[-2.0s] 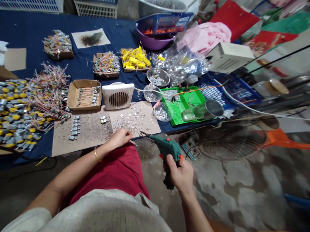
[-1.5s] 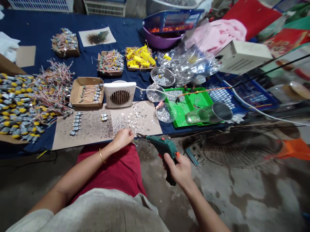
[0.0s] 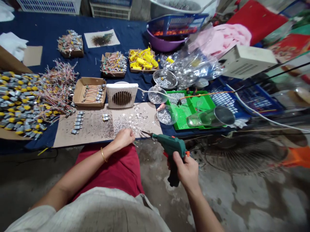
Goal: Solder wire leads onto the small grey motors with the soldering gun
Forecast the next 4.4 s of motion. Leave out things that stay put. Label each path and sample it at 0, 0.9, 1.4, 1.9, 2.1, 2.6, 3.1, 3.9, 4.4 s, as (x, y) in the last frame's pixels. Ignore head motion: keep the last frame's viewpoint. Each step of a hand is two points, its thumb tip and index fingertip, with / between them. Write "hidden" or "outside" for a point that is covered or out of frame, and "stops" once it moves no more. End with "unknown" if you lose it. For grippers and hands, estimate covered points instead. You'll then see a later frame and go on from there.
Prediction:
green soldering gun: (172, 146) (174, 150) (177, 150) (131, 122) (134, 125) (131, 126) (160, 140) (151, 140) (143, 141)
thin wire lead: (135, 140) (135, 140) (121, 130) (117, 126) (117, 127) (122, 136) (126, 132) (127, 130) (128, 129)
left hand: (132, 136)/(132, 138) (132, 137)/(132, 139) (123, 127)/(122, 128) (117, 126)/(118, 126) (115, 127)/(117, 126) (120, 137)/(120, 138) (124, 128)/(123, 130) stops
right hand: (172, 151)/(170, 162) (176, 153)/(170, 160) (177, 151)/(169, 157) (141, 122)/(130, 121) (141, 124)/(131, 122) (141, 126)/(130, 124) (160, 141)/(153, 148) (148, 145)/(149, 152) (141, 148)/(142, 137)

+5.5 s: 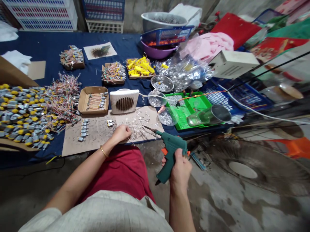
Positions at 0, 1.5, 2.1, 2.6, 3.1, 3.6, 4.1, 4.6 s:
green soldering gun: (173, 146) (145, 130) (136, 130) (129, 134) (126, 136) (122, 140) (127, 136) (123, 139)
thin wire lead: (131, 135) (105, 135) (108, 128) stops
left hand: (130, 133)/(130, 135) (104, 134)/(104, 130) (106, 126)/(108, 126) stops
right hand: (178, 147)/(167, 152) (149, 129)/(144, 137) (137, 133)/(138, 143) (127, 139)/(130, 148) (124, 143)/(125, 139) (124, 148)/(120, 138) (125, 142)/(126, 142) (124, 145)/(123, 141)

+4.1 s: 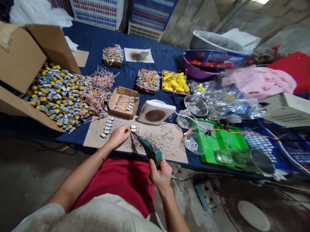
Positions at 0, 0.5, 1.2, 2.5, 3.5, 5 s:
green soldering gun: (153, 152) (149, 154) (170, 160) (174, 163) (155, 136) (180, 162)
right hand: (150, 159)/(149, 158) (148, 162)/(148, 156) (169, 162)/(163, 162) (174, 164)/(165, 170) (154, 139)/(159, 151) (187, 162)/(171, 164)

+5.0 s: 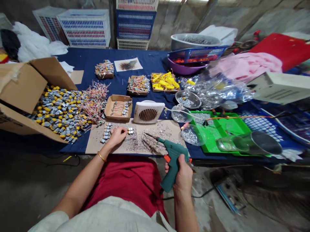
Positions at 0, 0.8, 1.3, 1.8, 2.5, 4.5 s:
green soldering gun: (175, 154) (175, 155) (179, 157) (175, 153) (169, 147) (203, 181)
thin wire lead: (125, 131) (125, 132) (121, 113) hidden hidden hidden
small grey motor: (131, 132) (130, 132) (127, 113) (123, 113) (123, 113) hidden
thin wire lead: hidden hidden hidden (99, 118) (102, 126) (173, 177)
left hand: (126, 132)/(126, 133) (128, 132)/(126, 136) (125, 114)/(122, 115) (100, 118)/(101, 117) (98, 127)/(101, 125) (170, 179)/(165, 171)

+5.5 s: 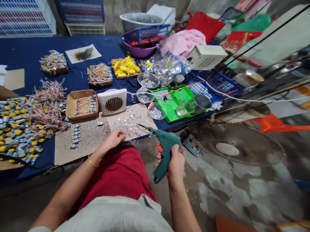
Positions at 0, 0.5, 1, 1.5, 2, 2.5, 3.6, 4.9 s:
green soldering gun: (168, 143) (166, 143) (164, 145) (163, 144) (157, 145) (175, 149) (166, 148) (131, 125)
thin wire lead: (126, 138) (135, 139) (137, 140) (137, 140) (136, 140) (137, 142) (136, 139) (115, 132)
left hand: (126, 136)/(127, 136) (133, 133)/(131, 138) (135, 134)/(133, 139) (135, 134)/(133, 139) (134, 135)/(133, 139) (135, 137)/(134, 142) (134, 135)/(133, 141) (115, 134)/(112, 131)
right hand: (173, 142)/(159, 147) (164, 147)/(165, 158) (163, 147)/(165, 160) (162, 147)/(164, 159) (155, 150)/(154, 148) (177, 149)/(171, 158) (165, 150)/(165, 163) (139, 121)/(129, 120)

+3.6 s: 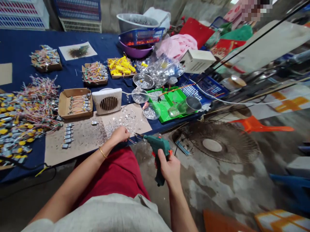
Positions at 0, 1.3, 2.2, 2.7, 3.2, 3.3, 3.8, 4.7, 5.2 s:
green soldering gun: (159, 146) (126, 124) (119, 125) (152, 132) (144, 130) (143, 130) (144, 129) (153, 137) (155, 137)
thin wire lead: (131, 138) (109, 131) (99, 132) (116, 130) (118, 127) (118, 127) (118, 127) (124, 130) (124, 130)
left hand: (128, 135)/(127, 140) (110, 133)/(107, 130) (97, 131)/(100, 133) (115, 130)/(116, 131) (116, 125)/(117, 128) (116, 126)/(117, 128) (116, 126)/(116, 129) (121, 129)/(121, 131) (122, 130)/(122, 130)
right hand: (158, 148)/(157, 161) (134, 120)/(124, 120) (124, 124)/(118, 128) (153, 132)/(150, 141) (143, 133)/(144, 143) (143, 133)/(144, 143) (143, 132)/(144, 143) (152, 139)/(152, 151) (153, 140)/(154, 152)

